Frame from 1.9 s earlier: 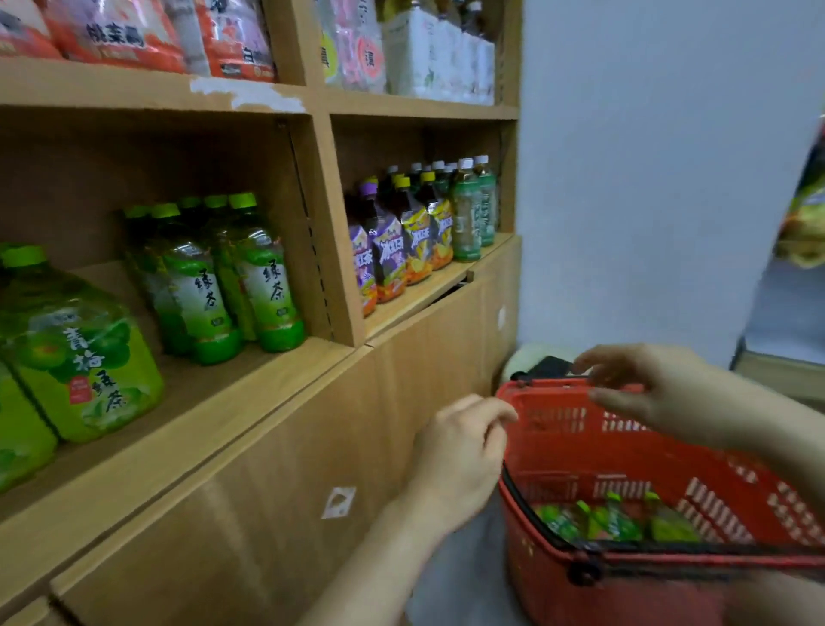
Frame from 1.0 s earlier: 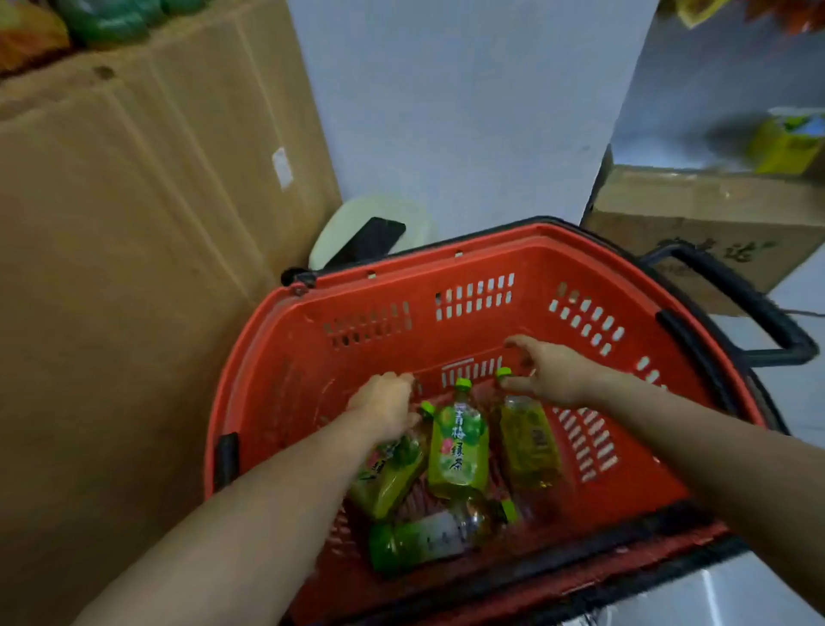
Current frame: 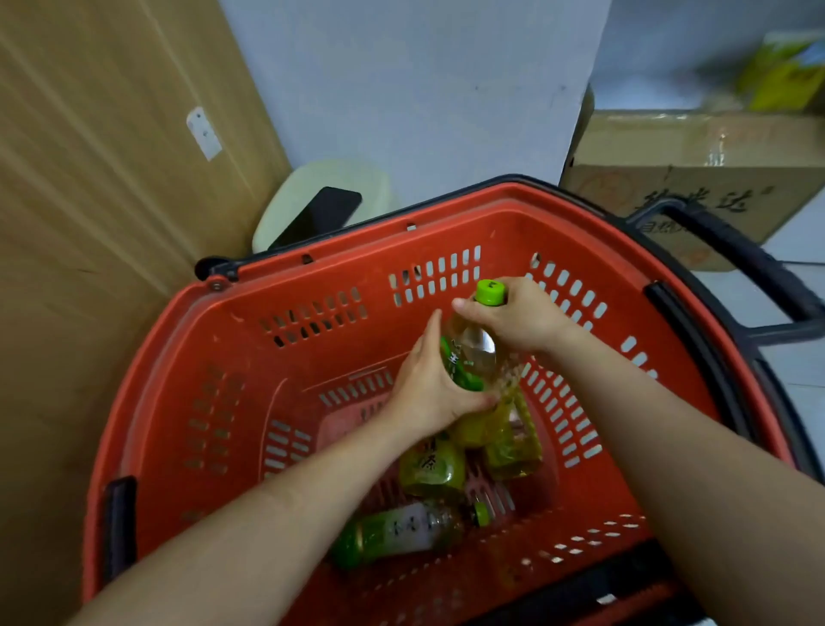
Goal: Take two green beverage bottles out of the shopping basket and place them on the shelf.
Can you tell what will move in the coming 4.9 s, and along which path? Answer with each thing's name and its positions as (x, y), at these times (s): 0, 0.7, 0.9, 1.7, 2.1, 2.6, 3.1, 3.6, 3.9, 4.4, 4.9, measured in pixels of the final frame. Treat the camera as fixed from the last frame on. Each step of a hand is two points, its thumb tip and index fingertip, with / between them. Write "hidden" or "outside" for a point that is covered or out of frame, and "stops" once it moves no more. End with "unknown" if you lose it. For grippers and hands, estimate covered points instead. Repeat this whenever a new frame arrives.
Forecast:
wide green plum tea bottle: (474, 368) (501, 356) (504, 357) hidden hidden hidden hidden hidden hidden hidden hidden
wide green plum tea bottle: (433, 462) (436, 425) (409, 414) hidden hidden hidden hidden hidden hidden hidden hidden
left hand: (503, 394)/(438, 305) (465, 440)/(410, 371) (442, 427)/(377, 342) unknown
right hand: (450, 303)/(470, 320) (474, 296)/(487, 295) (462, 301)/(485, 268) unknown

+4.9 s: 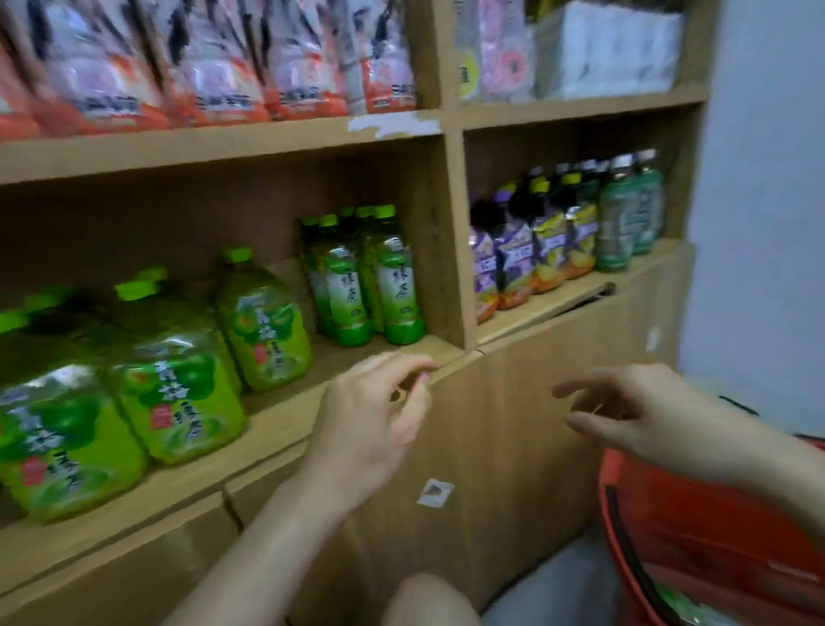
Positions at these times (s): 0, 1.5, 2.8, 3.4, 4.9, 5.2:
wide green plum tea bottle: outside outside (777, 441) (309, 345) (269, 350) (269, 350)
slim green tea bottle: (696, 611) outside outside (367, 296) (351, 301) (357, 293)
left hand: (428, 374)/(438, 364) outside (777, 470)/(736, 378) (337, 341)/(272, 277) (367, 337)/(344, 276) (375, 323)/(328, 292)
right hand: (558, 425)/(544, 405) outside outside (373, 242)/(405, 208) (373, 340)/(381, 311) (391, 351)/(388, 324)

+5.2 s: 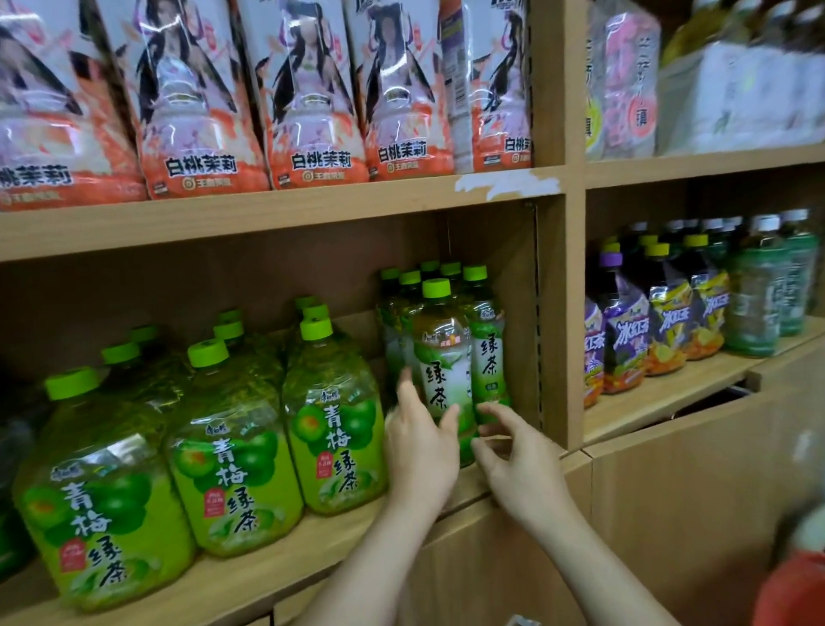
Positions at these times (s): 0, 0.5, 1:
slim green tea bottle: (443, 374) (433, 358) (438, 357)
left hand: (457, 405)/(405, 363) (464, 390)/(415, 373) (458, 387)/(418, 372)
right hand: (473, 442)/(471, 407) (480, 407)/(486, 342) (490, 415)/(489, 345)

